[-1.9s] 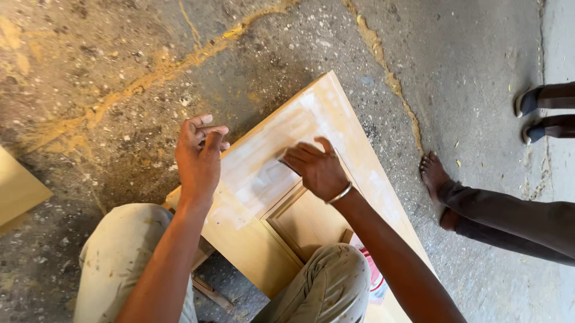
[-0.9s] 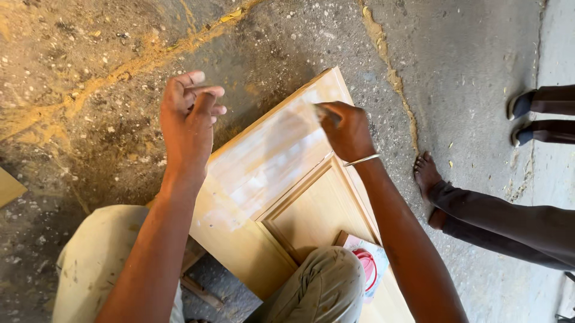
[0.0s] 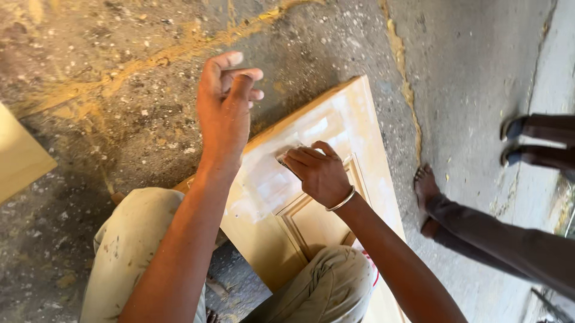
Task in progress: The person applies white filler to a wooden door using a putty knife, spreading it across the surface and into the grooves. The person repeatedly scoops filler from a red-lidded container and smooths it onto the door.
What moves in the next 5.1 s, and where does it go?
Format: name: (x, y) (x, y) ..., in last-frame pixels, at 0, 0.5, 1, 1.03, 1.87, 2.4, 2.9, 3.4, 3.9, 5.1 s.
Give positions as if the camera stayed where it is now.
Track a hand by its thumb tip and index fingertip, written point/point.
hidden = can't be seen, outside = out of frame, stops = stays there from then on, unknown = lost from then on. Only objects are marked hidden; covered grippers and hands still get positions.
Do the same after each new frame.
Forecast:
metal putty knife blade: (285, 157) (344, 115) (284, 136) (275, 140) (334, 99) (247, 152) (332, 102) (343, 107) (374, 91) (360, 96)
right hand: (294, 161)/(279, 155) (344, 122)/(340, 111) (282, 139)/(283, 133) (274, 144)/(275, 137) (335, 100)/(337, 96) (250, 156)/(250, 160) (336, 106)/(334, 100) (351, 93)/(359, 95) (380, 87)/(380, 87) (368, 98)/(364, 95)

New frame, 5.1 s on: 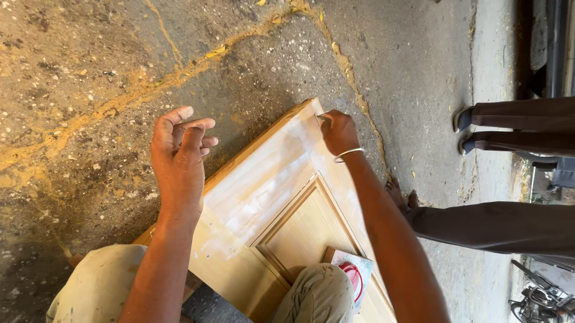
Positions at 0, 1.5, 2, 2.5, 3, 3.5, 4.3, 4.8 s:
metal putty knife blade: (322, 118) (318, 79) (298, 90) (316, 149) (207, 248) (335, 198) (295, 204) (305, 193)
right hand: (330, 118)/(326, 116) (322, 71)/(323, 72) (298, 86)/(296, 83) (320, 154)/(318, 144) (216, 256)/(211, 245) (340, 192)/(335, 195) (293, 204)/(297, 210) (302, 192)/(306, 198)

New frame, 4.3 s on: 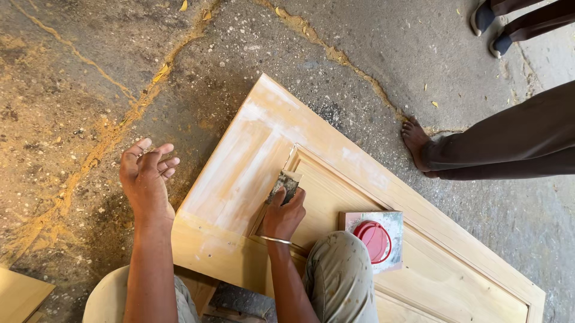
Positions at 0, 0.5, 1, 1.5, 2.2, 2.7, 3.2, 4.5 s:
metal putty knife blade: (285, 187) (292, 174) (298, 158) (317, 152) (344, 144) (332, 157) (300, 182) (281, 178)
left hand: (155, 150)/(148, 139) (157, 148)/(149, 138) (157, 147)/(149, 138) (161, 151)/(150, 142) (162, 150)/(152, 140) (161, 149)/(152, 138) (173, 150)/(167, 142) (284, 180)/(281, 173)
right hand: (282, 188)/(290, 192) (288, 174)/(295, 177) (294, 163)/(299, 165) (319, 152)/(320, 158) (346, 150)/(345, 149) (333, 155)/(333, 157) (302, 184)/(305, 189) (350, 157)/(344, 166)

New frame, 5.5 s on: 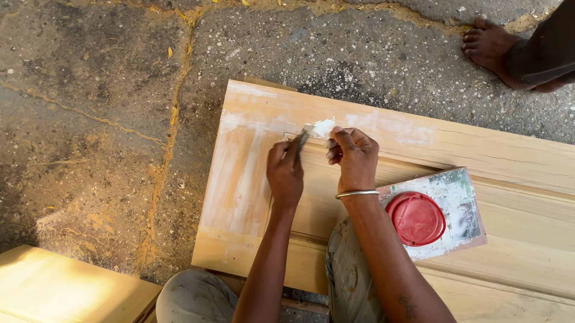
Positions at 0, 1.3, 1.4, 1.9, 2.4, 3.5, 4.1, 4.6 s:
metal putty knife blade: (301, 140) (271, 179) (272, 178) (276, 172) (277, 174) (272, 154) (348, 144) (345, 157)
left hand: (297, 153)/(298, 136) (272, 184)/(271, 179) (274, 183)/(273, 177) (276, 176)/(276, 169) (278, 177)/(276, 169) (272, 160)/(271, 152) (337, 212)/(333, 195) (177, 185)/(173, 177)
right hand: (338, 128)/(333, 138) (345, 133)/(340, 142) (344, 134)/(339, 143) (341, 134)/(338, 143) (341, 134)/(337, 143) (337, 135)/(333, 144) (356, 146)/(358, 148) (349, 159)/(351, 159)

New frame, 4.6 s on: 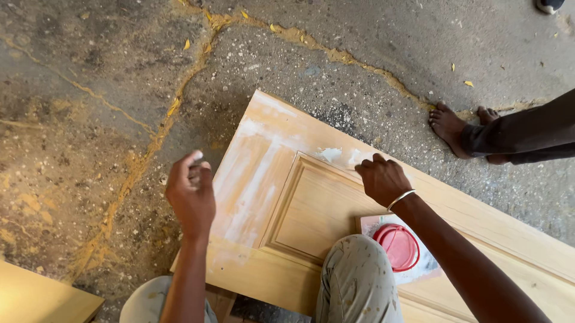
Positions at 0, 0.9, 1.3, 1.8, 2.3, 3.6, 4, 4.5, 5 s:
metal putty knife blade: (359, 168) (316, 157) (317, 162) (362, 149) (389, 148) (348, 136) (375, 157) (391, 163) (405, 167)
left hand: (203, 162)/(199, 153) (170, 154)/(165, 148) (170, 155)/(164, 148) (174, 155)/(168, 148) (184, 154)/(176, 149) (187, 152)/(179, 146) (304, 163)/(308, 150) (320, 143)/(329, 137) (230, 122)/(241, 108)
right hand: (364, 170)/(364, 171) (318, 156)/(324, 151) (319, 160)/(323, 153) (365, 154)/(365, 151) (391, 149)/(390, 151) (358, 123)/(365, 126) (374, 157)/(375, 152) (389, 164)/(388, 158) (403, 167)/(402, 164)

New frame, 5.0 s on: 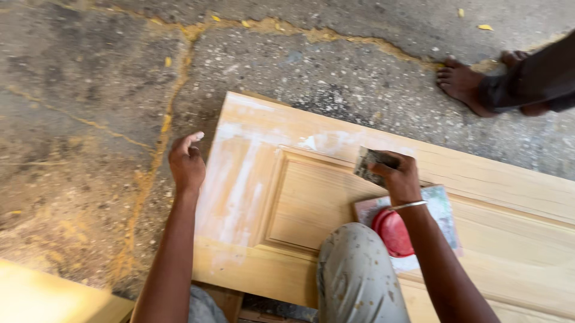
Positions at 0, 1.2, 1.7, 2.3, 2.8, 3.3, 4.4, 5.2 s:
metal putty knife blade: (373, 166) (302, 139) (313, 124) (223, 78) (222, 94) (229, 101) hidden (236, 100)
left hand: (197, 146)/(205, 132) (164, 157)/(154, 150) (198, 155)/(203, 159) (220, 159)/(236, 172) (219, 159)/(226, 163) (180, 155)/(190, 155) (178, 156)/(188, 154) (175, 156)/(184, 153)
right hand: (371, 167)/(370, 164) (314, 141)/(301, 141) (318, 129)/(310, 125) (225, 79)/(221, 83) (219, 85)/(225, 87) (232, 98)/(232, 91) (242, 104)/(244, 100) (238, 97)/(242, 93)

